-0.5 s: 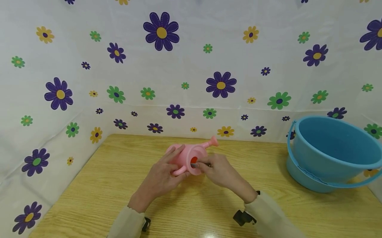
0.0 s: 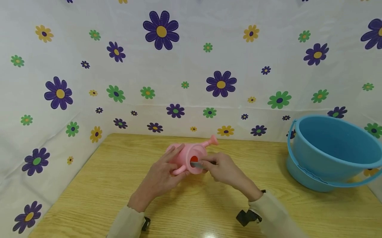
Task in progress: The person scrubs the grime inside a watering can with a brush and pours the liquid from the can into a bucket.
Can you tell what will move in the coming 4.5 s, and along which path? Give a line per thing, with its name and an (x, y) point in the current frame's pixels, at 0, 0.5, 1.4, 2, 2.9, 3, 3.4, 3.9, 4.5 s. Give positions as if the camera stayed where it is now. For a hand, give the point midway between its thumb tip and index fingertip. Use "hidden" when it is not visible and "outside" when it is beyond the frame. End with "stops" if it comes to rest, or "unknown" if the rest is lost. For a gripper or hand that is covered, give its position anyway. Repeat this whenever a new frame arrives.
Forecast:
right hand: (192, 162) (200, 158) (199, 159) (191, 161) (198, 161) (199, 161) (201, 162) (195, 163) (190, 160)

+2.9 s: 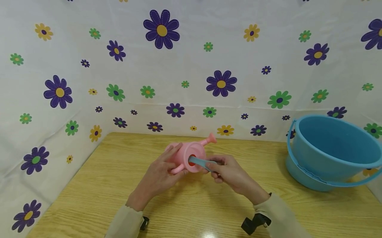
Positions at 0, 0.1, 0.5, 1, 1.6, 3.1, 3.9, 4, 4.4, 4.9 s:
right hand: (198, 160) (199, 161) (201, 162) (195, 163) (190, 160) (197, 160) (188, 160) (188, 161) (188, 166) (190, 163)

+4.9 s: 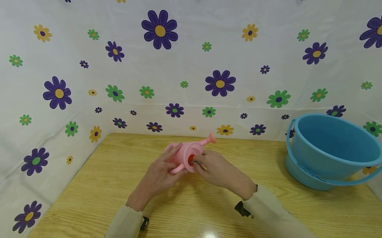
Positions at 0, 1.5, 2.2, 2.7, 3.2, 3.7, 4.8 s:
right hand: (189, 163) (193, 160) (191, 163) (187, 164) (193, 163) (197, 163) (194, 160)

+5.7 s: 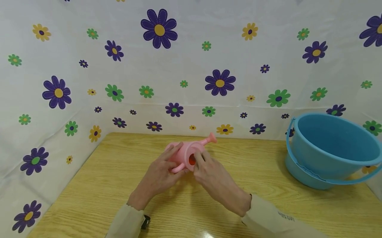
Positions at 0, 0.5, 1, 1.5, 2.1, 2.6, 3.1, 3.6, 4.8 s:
right hand: (196, 162) (192, 158) (191, 159) (195, 163) (197, 164) (194, 161) (190, 161) stops

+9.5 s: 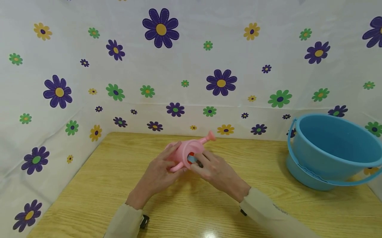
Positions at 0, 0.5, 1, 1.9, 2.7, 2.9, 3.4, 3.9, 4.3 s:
right hand: (189, 163) (188, 163) (192, 163) (194, 160) (186, 158) (190, 159) (194, 159) stops

